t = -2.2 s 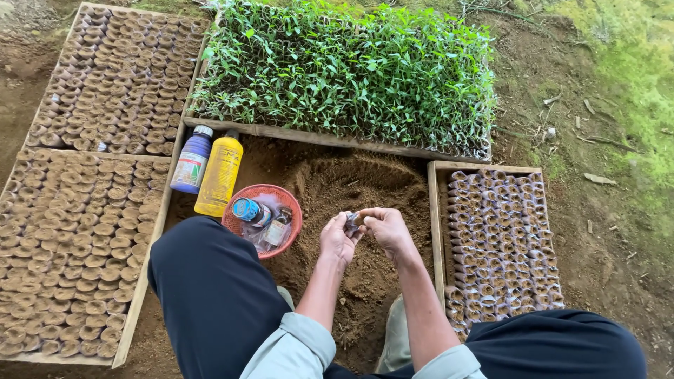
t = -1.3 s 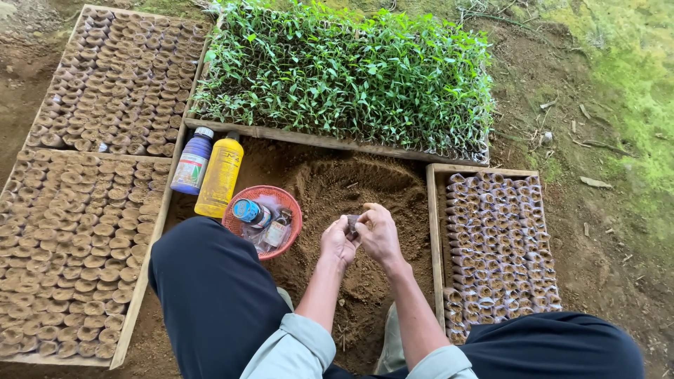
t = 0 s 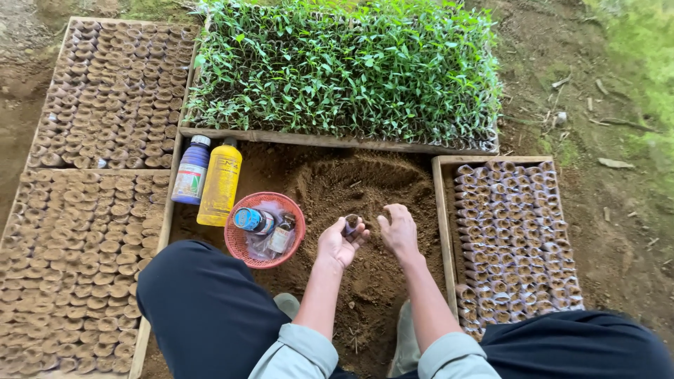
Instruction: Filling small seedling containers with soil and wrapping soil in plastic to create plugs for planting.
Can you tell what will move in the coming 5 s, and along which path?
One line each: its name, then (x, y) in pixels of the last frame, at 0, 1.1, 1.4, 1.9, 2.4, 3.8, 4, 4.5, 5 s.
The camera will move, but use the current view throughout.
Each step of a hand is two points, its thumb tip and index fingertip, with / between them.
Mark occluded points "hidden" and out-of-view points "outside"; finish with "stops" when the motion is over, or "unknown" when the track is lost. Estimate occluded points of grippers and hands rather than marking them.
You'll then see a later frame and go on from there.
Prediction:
soil-filled plastic seedling plug: (351, 224) (365, 219) (367, 220) (369, 221) (369, 224) (361, 224) (363, 225) (365, 230) (370, 231)
left hand: (339, 217)/(349, 219) (354, 212)/(361, 208) (356, 213)/(362, 208) (359, 214)/(366, 211) (359, 214)/(365, 211) (349, 215)/(359, 212) (351, 215)/(359, 213) (354, 216)/(362, 216) (364, 218)/(370, 223)
right hand: (380, 218)/(383, 209) (386, 229)/(385, 228) (403, 223)/(399, 219) (386, 216)/(381, 209) (382, 226)/(378, 217) (390, 230)/(392, 224) (386, 220)/(384, 214) (377, 228)/(369, 217) (376, 226)/(372, 223)

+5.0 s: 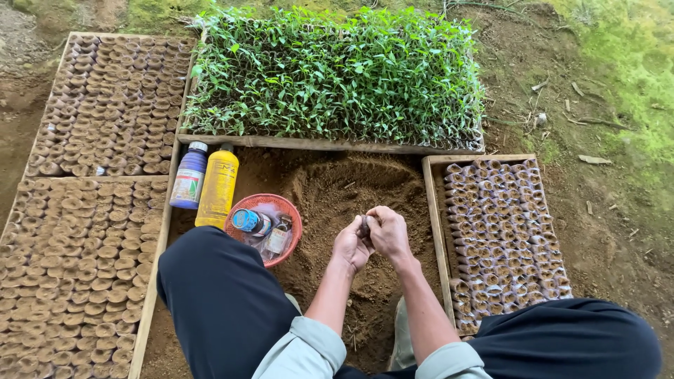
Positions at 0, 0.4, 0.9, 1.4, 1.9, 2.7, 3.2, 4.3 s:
left hand: (357, 214)/(363, 219) (354, 212)/(369, 212) (346, 212)/(362, 212) (341, 213)/(356, 211) (339, 210)/(353, 208) (348, 211)/(357, 208) (343, 211)/(357, 212) (352, 212)/(362, 214)
right hand: (369, 220)/(365, 217) (365, 221)/(362, 220) (365, 221)/(369, 212) (372, 243)/(378, 232) (374, 239)/(374, 234) (358, 222)/(360, 216) (369, 220)/(368, 215) (366, 215)/(365, 213)

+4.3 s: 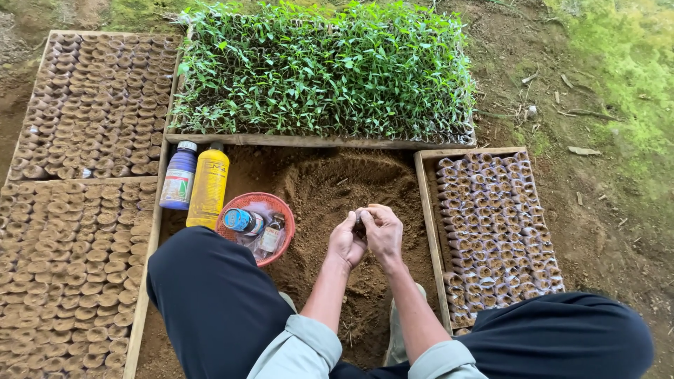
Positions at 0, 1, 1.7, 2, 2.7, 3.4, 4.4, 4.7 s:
soil-filled plastic seedling plug: (360, 224) (383, 243) (467, 267) (461, 263) (453, 262) stops
left hand: (348, 209)/(358, 212) (378, 224)/(381, 229) (451, 263)/(449, 255) (456, 266)/(459, 254) (455, 255)/(455, 243) (340, 242)/(342, 247) (321, 250)/(320, 242) (315, 247)/(315, 243)
right hand: (362, 212)/(360, 210) (390, 232)/(384, 228) (470, 269)/(469, 264) (466, 262)/(463, 257) (468, 255)/(467, 251) (356, 233)/(363, 242) (276, 206)/(276, 209) (280, 203)/(277, 207)

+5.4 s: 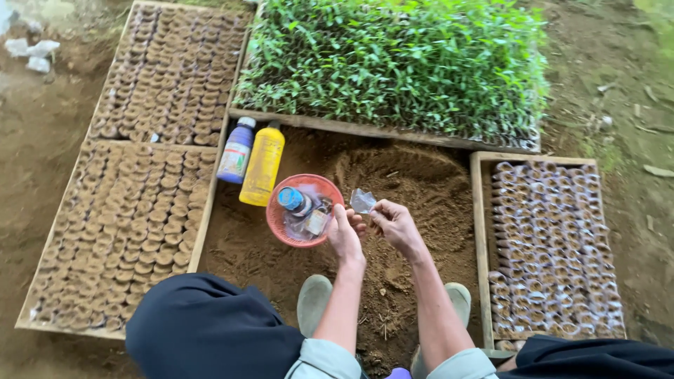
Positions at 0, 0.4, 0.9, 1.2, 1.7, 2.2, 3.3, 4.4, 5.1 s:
empty clear plastic sleeve: (362, 201) (394, 216) (397, 225) (388, 226) (354, 216) hidden hidden hidden hidden
left hand: (336, 206)/(352, 212) (384, 206)/(388, 213) (391, 214)/(394, 219) (378, 217)/(382, 224) (334, 212)/(337, 214) (305, 207)/(279, 188) (318, 192)/(302, 174) (440, 211)/(427, 201) (471, 243)/(464, 213)
right hand: (372, 212)/(368, 215) (406, 225)/(402, 225) (408, 224)/(407, 224) (397, 222)/(394, 222) (364, 216)/(364, 213) (319, 192)/(317, 196) (381, 177)/(364, 176) (483, 207)/(452, 200) (468, 207)/(439, 208)

